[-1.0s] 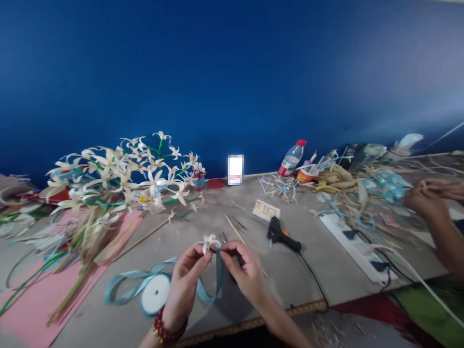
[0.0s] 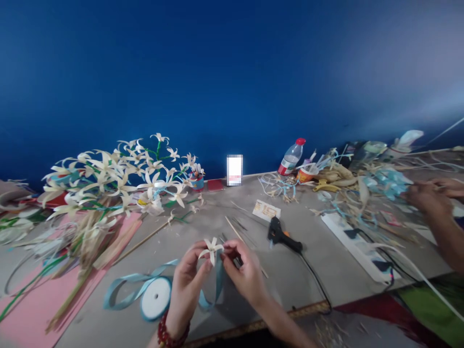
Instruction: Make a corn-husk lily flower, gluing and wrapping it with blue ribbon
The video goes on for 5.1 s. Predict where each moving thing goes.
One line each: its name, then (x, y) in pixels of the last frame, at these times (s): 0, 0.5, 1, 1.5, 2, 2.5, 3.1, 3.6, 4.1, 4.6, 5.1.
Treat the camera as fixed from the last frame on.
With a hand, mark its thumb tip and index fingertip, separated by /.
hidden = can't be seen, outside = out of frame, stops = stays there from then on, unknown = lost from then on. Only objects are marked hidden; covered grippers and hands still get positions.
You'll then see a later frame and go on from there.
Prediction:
small corn-husk lily flower: (212, 248) (213, 252) (205, 245) (204, 240) (207, 246) (208, 249) (213, 243) (217, 239) (216, 239) (217, 240) (219, 242)
light blue ribbon: (219, 280) (221, 276) (209, 283) stops
black hot glue gun: (282, 237) (282, 237) (282, 237) (281, 235) (282, 234) (284, 230) (299, 204) (253, 273) (244, 268) stops
left hand: (210, 258)/(212, 257) (214, 260)/(214, 260) (204, 255)/(203, 254) (203, 250)/(201, 250) (205, 255)/(206, 255) (206, 256)/(207, 255) (213, 253)/(211, 256) (218, 250)/(215, 252) (216, 251)/(214, 253) (216, 250)/(215, 254) (218, 253)/(216, 257)
right hand: (224, 254)/(223, 249) (231, 248)/(229, 245) (245, 248)/(243, 237) (288, 243)/(283, 233) (293, 244)/(289, 238) (297, 236)/(292, 230) (301, 207)/(289, 203) (248, 281)/(247, 273) (239, 274)/(238, 272) (239, 274)/(236, 268) (241, 273)/(236, 265)

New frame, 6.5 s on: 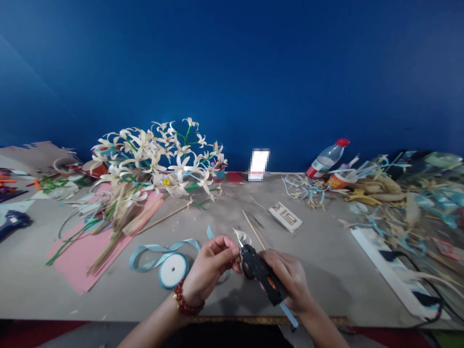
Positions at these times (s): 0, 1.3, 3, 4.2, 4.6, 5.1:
small corn-husk lily flower: (241, 238) (242, 237) (239, 235) (191, 228) (211, 229) (217, 231)
light blue ribbon: (221, 278) (221, 278) (221, 278) (203, 269) (216, 254) (229, 258)
black hot glue gun: (262, 274) (262, 271) hidden (298, 243) stops
left hand: (241, 249)/(237, 252) (242, 248)/(237, 250) (236, 247)/(232, 248) (193, 241)/(191, 243) (213, 240)/(212, 240) (220, 244)/(216, 245)

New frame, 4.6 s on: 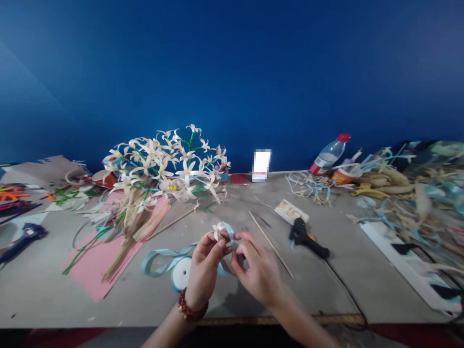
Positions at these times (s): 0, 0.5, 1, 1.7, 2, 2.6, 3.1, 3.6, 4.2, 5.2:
small corn-husk lily flower: (220, 229) (227, 231) (230, 227) (235, 230) (233, 230) (235, 231) (236, 232) (235, 232) (235, 230) (237, 234)
light blue ribbon: (227, 253) (241, 257) (239, 252) (242, 253) (241, 252) (241, 257) (242, 259) (226, 255) (241, 255) (241, 266)
left hand: (223, 240)/(222, 241) (230, 244)/(226, 245) (231, 238)/(229, 242) (237, 242)/(233, 245) (237, 243)/(233, 246) (238, 245)/(235, 248) stops
right hand: (237, 252)/(237, 257) (239, 238)/(243, 229) (243, 243)/(244, 243) (239, 236)/(243, 241) (239, 237)/(244, 243) (240, 237)/(243, 238) (244, 238)/(247, 241) (242, 240)/(243, 242) (243, 241)/(244, 230) (243, 246)/(241, 234)

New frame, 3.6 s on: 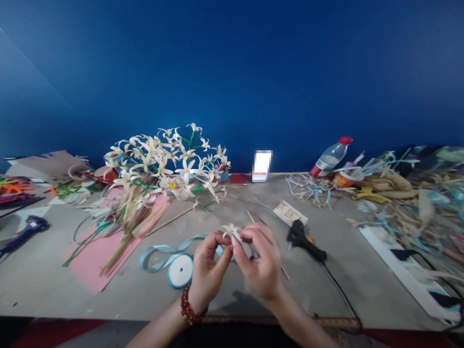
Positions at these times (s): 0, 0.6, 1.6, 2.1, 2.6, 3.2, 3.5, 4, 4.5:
light blue ribbon: (220, 252) (234, 252) (233, 260) (234, 259) (230, 249) (216, 246) (216, 244) (182, 249) (184, 248)
left hand: (231, 245)/(232, 246) (233, 244)/(229, 245) (233, 246)/(230, 246) (235, 249)/(233, 248) (226, 240)/(226, 240) (227, 240)/(227, 241) (224, 239)/(225, 237) (224, 239)/(221, 236) (228, 241)/(224, 239)
right hand: (238, 239)/(238, 241) (239, 240)/(240, 230) (239, 245)/(237, 233) (236, 245)/(238, 244) (236, 241)/(238, 243) (235, 241)/(235, 242) (232, 241)/(230, 243) (232, 243)/(229, 247) (234, 243)/(232, 248)

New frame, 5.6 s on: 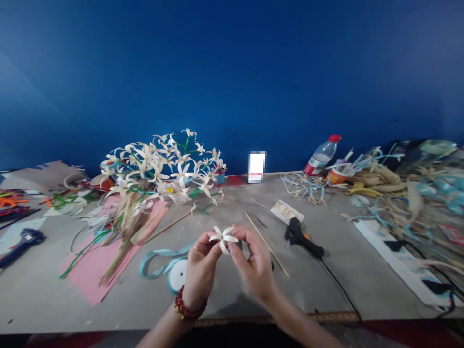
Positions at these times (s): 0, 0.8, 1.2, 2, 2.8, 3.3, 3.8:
right hand: (233, 242)/(230, 244) (226, 240)/(227, 244) (227, 244)/(228, 246) (229, 248)/(230, 250) stops

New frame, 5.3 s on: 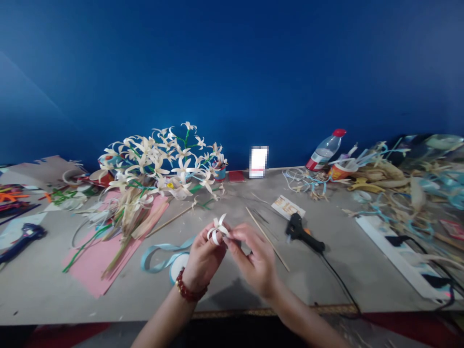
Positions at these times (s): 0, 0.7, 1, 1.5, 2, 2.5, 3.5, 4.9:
light blue ribbon: (181, 246) (182, 246) (182, 247) (232, 237) (232, 238) (232, 236) (227, 244) (226, 244)

